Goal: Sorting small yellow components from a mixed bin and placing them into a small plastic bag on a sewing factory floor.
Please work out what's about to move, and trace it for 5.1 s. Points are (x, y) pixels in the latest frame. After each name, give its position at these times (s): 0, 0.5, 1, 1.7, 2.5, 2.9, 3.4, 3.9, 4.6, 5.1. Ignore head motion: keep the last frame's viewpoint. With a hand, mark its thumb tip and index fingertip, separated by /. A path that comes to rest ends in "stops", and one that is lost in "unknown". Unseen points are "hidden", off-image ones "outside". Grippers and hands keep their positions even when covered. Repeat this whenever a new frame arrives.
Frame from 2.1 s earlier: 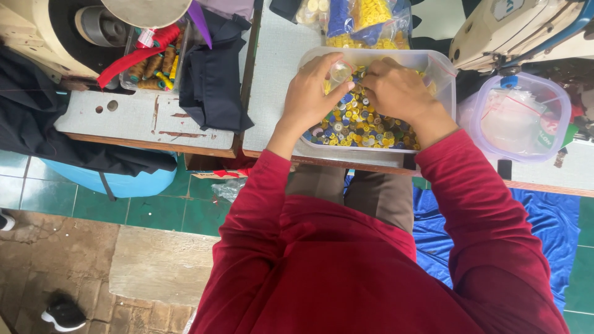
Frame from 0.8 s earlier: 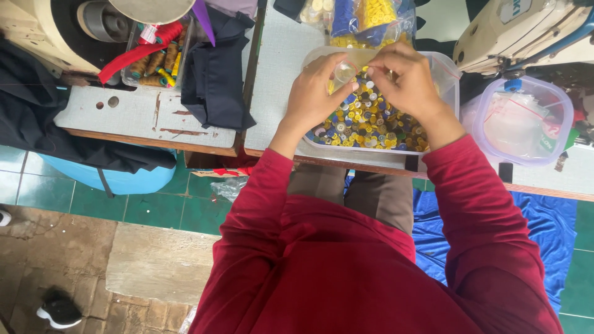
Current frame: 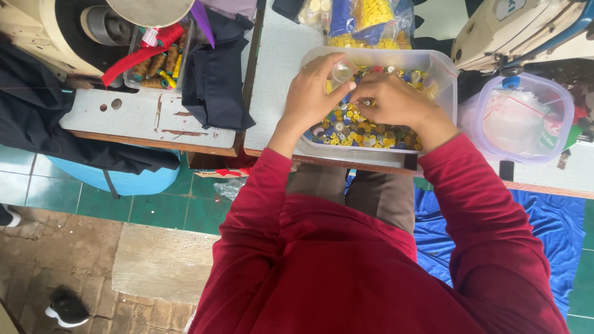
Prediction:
right hand: (358, 104)/(350, 105) (355, 111)/(353, 109) (362, 94)/(355, 100) (361, 102)/(363, 107) (359, 93)/(355, 91) (357, 92)/(360, 92) (353, 93)/(353, 92) (367, 66)/(366, 64) (364, 125)/(355, 117) (362, 111)/(362, 116)

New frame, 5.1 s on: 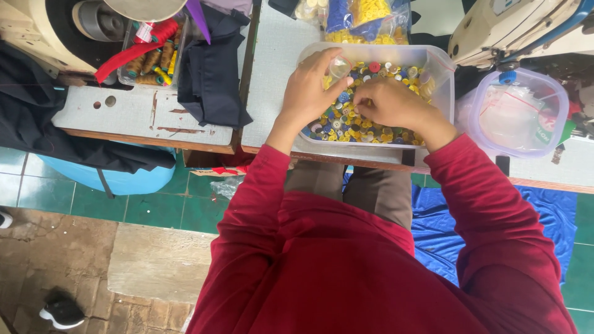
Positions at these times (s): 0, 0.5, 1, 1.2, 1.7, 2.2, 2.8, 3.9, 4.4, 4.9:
right hand: (359, 107)/(358, 112) (361, 99)/(359, 98) (372, 66)/(367, 65) (391, 119)/(383, 128) (372, 102)/(368, 104) (368, 93)/(361, 97) (365, 85)/(363, 80) (368, 92)/(358, 72) (367, 78)/(358, 81) (365, 87)/(362, 88)

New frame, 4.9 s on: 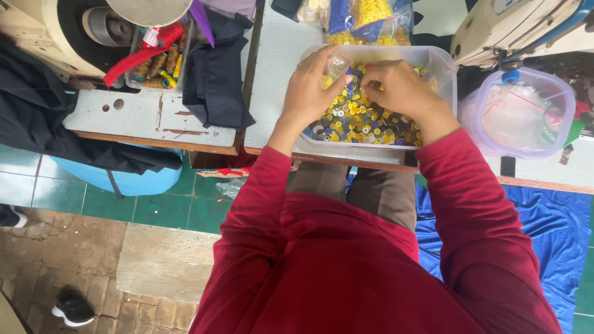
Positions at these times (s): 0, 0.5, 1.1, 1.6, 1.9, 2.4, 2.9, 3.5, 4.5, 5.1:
left hand: (349, 77)/(338, 49) (348, 76)/(339, 48) (350, 77)/(341, 49) (352, 88)/(350, 58) (350, 77)/(339, 45) (349, 77)/(338, 46) (348, 76)/(339, 48) (349, 78)/(339, 48) (353, 87)/(344, 56) (346, 72)/(332, 40)
right hand: (367, 89)/(363, 89) (362, 94)/(354, 96) (364, 78)/(360, 79) (348, 80)/(345, 79) (360, 68)/(354, 68) (354, 91)/(353, 91) (359, 99)/(350, 103) (377, 91)/(361, 92) (354, 69)/(353, 66) (340, 99)/(338, 89)

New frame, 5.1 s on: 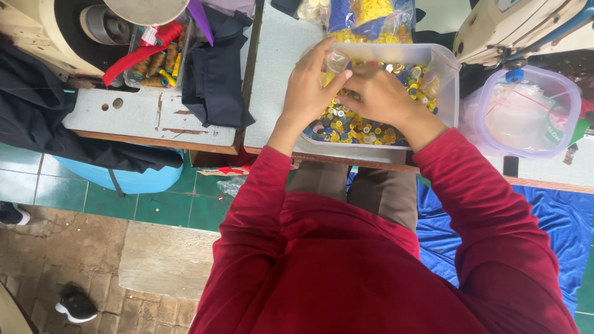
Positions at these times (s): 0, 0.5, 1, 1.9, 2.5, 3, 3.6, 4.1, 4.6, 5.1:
left hand: (347, 71)/(333, 39) (350, 75)/(337, 43) (341, 63)/(325, 33) (345, 69)/(331, 36) (345, 70)/(331, 38) (346, 70)/(331, 38) (345, 70)/(331, 40) (346, 70)/(332, 40) (350, 79)/(336, 42) (348, 80)/(340, 50)
right hand: (341, 99)/(339, 89) (366, 50)/(368, 50) (338, 104)/(344, 97) (408, 65)/(402, 60) (396, 73)/(386, 74) (372, 81)/(370, 83) (384, 66)/(381, 67) (373, 76)/(373, 70) (367, 55)/(370, 57) (358, 72)/(347, 73)

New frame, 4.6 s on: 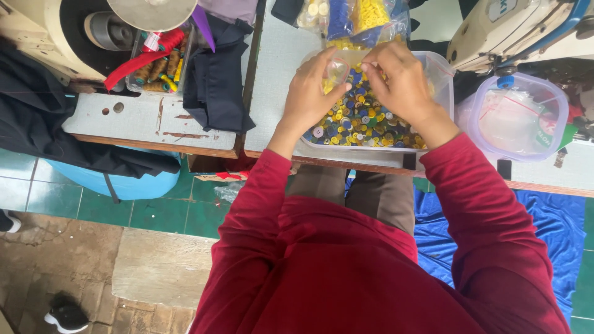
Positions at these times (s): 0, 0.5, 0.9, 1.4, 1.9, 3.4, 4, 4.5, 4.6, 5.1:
small clear plastic bag: (335, 73) (333, 76) (327, 64) (328, 66) (327, 66) (334, 74) (328, 69) stops
left hand: (349, 85)/(336, 49) (347, 86)/(339, 57) (336, 68)/(325, 43) (338, 71)/(327, 45) (338, 72)/(328, 47) (345, 83)/(337, 55) (340, 74)/(329, 48) stops
right hand: (366, 62)/(368, 64) (357, 77)/(346, 78) (354, 97)/(330, 94) (357, 92)/(352, 92) (357, 100)/(355, 101) (348, 69)/(348, 60) (342, 112)/(338, 113) (355, 90)/(354, 94) (355, 88)/(349, 93) (348, 93)/(350, 99)

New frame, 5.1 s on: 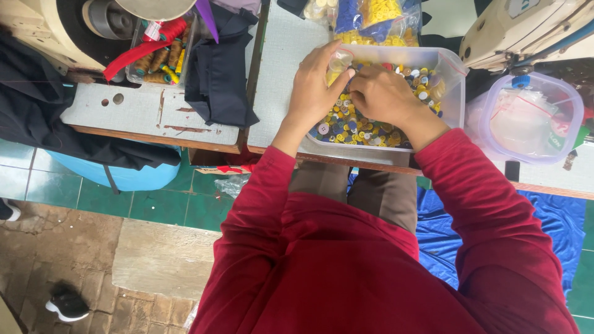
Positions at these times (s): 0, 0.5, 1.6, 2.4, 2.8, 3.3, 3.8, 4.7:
right hand: (356, 89)/(358, 95) (361, 86)/(356, 90) (355, 87)/(358, 92) (353, 73)/(352, 75) (398, 108)/(396, 85) (371, 81)/(365, 69) (386, 86)/(381, 94) (383, 91)/(379, 94)

